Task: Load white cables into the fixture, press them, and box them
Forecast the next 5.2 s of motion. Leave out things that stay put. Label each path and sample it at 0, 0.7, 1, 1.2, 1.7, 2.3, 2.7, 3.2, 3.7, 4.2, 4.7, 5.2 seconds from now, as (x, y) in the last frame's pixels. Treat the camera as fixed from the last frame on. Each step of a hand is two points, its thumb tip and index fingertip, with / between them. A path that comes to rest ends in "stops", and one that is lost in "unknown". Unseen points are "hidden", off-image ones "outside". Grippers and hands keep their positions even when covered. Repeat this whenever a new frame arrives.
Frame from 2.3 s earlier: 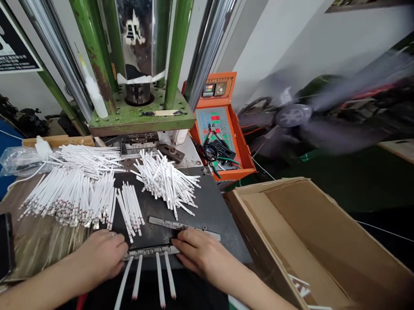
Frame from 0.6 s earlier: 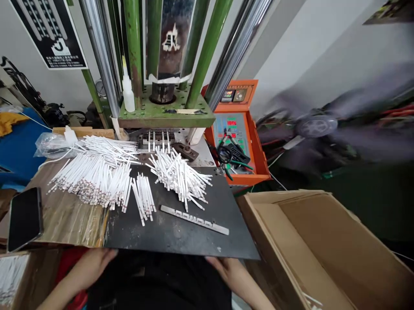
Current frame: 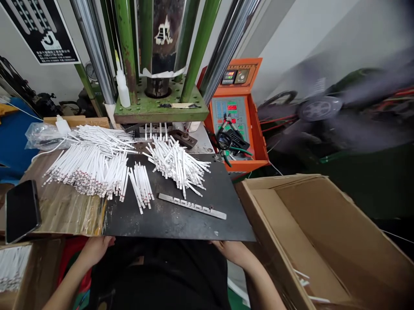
slotted metal fixture bar: (192, 207) (188, 206) (159, 222) (159, 223) (160, 224) (160, 224) (160, 224) (160, 224) (160, 222) (163, 221) (162, 219) (164, 222)
set of four white cables: hidden hidden hidden hidden hidden (150, 181) (151, 180) (167, 212) (162, 228) (166, 232) (166, 240) (173, 241)
left hand: (111, 233)/(114, 244) (172, 204)/(174, 204) (145, 225)/(148, 220) (138, 217)/(142, 217) (143, 203)/(140, 194) (138, 194)/(136, 187) (150, 190)/(152, 189) (150, 213)/(158, 212) (148, 221)/(156, 220) (145, 221)/(154, 222) (145, 220)/(152, 222) (149, 225)/(156, 227)
right hand: (208, 233)/(209, 242) (211, 216)/(207, 208) (172, 217)/(170, 213) (139, 185)/(148, 183) (149, 187)/(156, 187) (158, 189)/(161, 190) (155, 195)/(159, 199) (178, 216)/(171, 217) (172, 226)/(161, 226) (185, 219)/(179, 220) (186, 232)/(170, 225) (185, 225)/(177, 219)

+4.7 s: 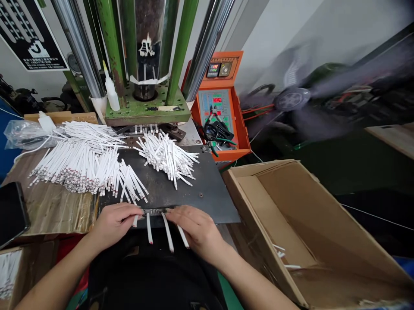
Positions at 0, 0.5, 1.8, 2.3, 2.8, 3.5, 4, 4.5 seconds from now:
slotted metal fixture bar: (146, 129) (146, 129) (143, 119) (184, 186) (172, 198) (185, 200) stops
slotted metal fixture bar: (155, 211) (157, 214) (158, 212) (158, 212) (158, 212) (159, 207) (141, 120) (142, 116)
set of four white cables: (146, 130) (146, 130) (142, 122) (205, 180) (185, 178) hidden hidden hidden
set of four white cables: (160, 231) (166, 231) (162, 227) (162, 227) (162, 227) (161, 215) (141, 121) (143, 124)
right hand: (177, 220)/(163, 215) (177, 214)/(169, 209) (163, 114)/(160, 114) (218, 176)/(201, 175) (166, 178)/(167, 170) (186, 208)/(174, 204) (161, 106)/(153, 100) (155, 121)/(145, 116)

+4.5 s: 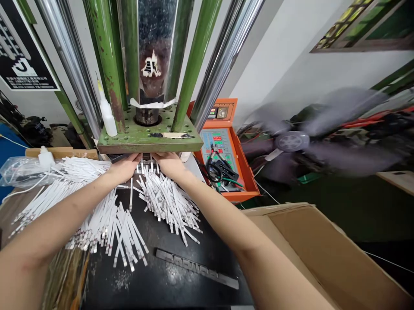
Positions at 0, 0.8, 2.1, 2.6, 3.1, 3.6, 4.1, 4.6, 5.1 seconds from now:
slotted metal fixture bar: (197, 268) (197, 268) (188, 287) (163, 291) (163, 291) (169, 292) (167, 291) (163, 285) (169, 284)
slotted metal fixture bar: (146, 158) (149, 177) stops
set of four white cables: (146, 166) (149, 182) stops
set of four white cables: hidden hidden hidden hidden (161, 238) (179, 302) outside outside outside
left hand: (132, 166)/(143, 155) (89, 297)/outside (165, 281)/(170, 274) (116, 255)/(118, 240) (120, 271)/(124, 267) (156, 296)/(160, 301) (158, 260)/(160, 253) (158, 273)/(159, 274) (145, 294)/(149, 300)
right hand: (159, 161)/(149, 155) (211, 286)/(206, 282) (213, 296)/(208, 285) (139, 247)/(141, 233) (172, 257)/(168, 261) (185, 301)/(180, 309) (202, 296)/(190, 297) (185, 302)/(174, 295) (196, 296)/(189, 286)

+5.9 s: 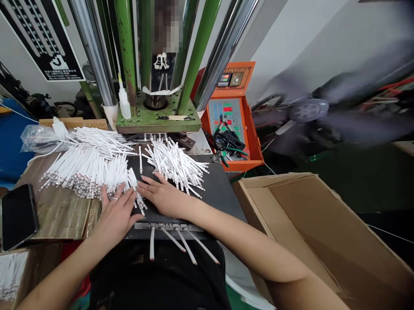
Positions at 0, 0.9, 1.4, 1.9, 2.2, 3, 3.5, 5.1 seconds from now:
slotted metal fixture bar: (167, 226) (167, 226) (167, 226) (167, 226) (167, 226) (167, 226) (167, 226) (154, 125)
slotted metal fixture bar: (155, 138) (155, 138) (155, 125) (159, 127) (194, 202) (191, 207) (191, 208) (198, 210)
set of four white cables: (155, 139) (155, 139) (154, 129) (157, 128) (221, 205) (236, 120) (193, 181) hidden
set of four white cables: (180, 245) (180, 245) (180, 245) (180, 245) (180, 245) (180, 245) (180, 245) (155, 132)
small bunch of white cables: (135, 189) (142, 188) (145, 182) stops
left hand: (138, 210)/(138, 194) (146, 208)/(148, 194) (142, 132)/(143, 125) (141, 131)/(145, 126) (175, 200)/(178, 199) (168, 205)/(172, 202) (170, 207)/(170, 203) (140, 137)/(150, 119)
right hand: (151, 197)/(136, 190) (163, 203)/(145, 194) unknown

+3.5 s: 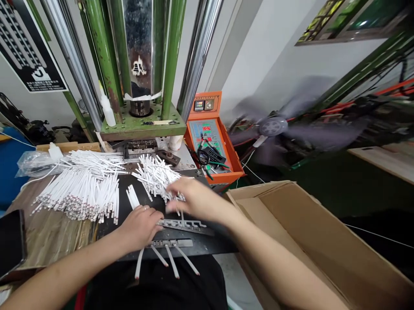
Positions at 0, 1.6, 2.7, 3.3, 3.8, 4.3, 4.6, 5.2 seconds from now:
slotted metal fixture bar: (162, 244) (144, 148) (144, 158) stops
slotted metal fixture bar: (181, 226) (189, 227) (189, 227) (189, 227) (183, 231) (151, 241) stops
set of four white cables: (166, 260) (145, 155) (144, 159) stops
set of four white cables: hidden hidden hidden hidden hidden hidden (139, 204) (155, 220)
small bunch of white cables: (133, 198) (133, 198) (133, 198) (133, 198) (133, 198) (132, 206) (131, 211) (135, 205)
left hand: (160, 226)/(161, 221) (131, 159)/(140, 143) (108, 257)/(102, 274) (103, 267)/(103, 278) (162, 232)/(166, 228) (128, 245)/(134, 238) (135, 226)/(133, 217) (132, 229)/(138, 228)
right hand: (159, 205)/(161, 192) (153, 145)/(146, 141) (202, 248)/(198, 245) (200, 253)/(198, 246) (203, 236)/(202, 232) unknown

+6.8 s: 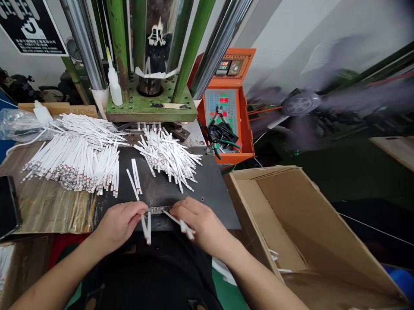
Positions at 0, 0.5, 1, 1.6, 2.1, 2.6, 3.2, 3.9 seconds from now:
slotted metal fixture bar: (149, 127) (149, 127) (149, 127) (149, 127) (147, 115) (152, 117) (181, 200) (188, 202)
set of four white cables: (149, 127) (149, 127) (149, 127) (149, 127) (146, 122) (152, 116) (238, 148) hidden
left hand: (138, 213)/(146, 210) (125, 196)/(132, 188) (148, 212)/(155, 212) (136, 214)/(147, 203) (128, 120)/(137, 117) unknown
right hand: (178, 213)/(170, 218) (164, 182)/(156, 181) (165, 212)/(161, 214) (173, 212)/(169, 213) (169, 106)/(163, 101) (171, 119)/(169, 118) (248, 124)/(231, 136) (222, 199)/(219, 191)

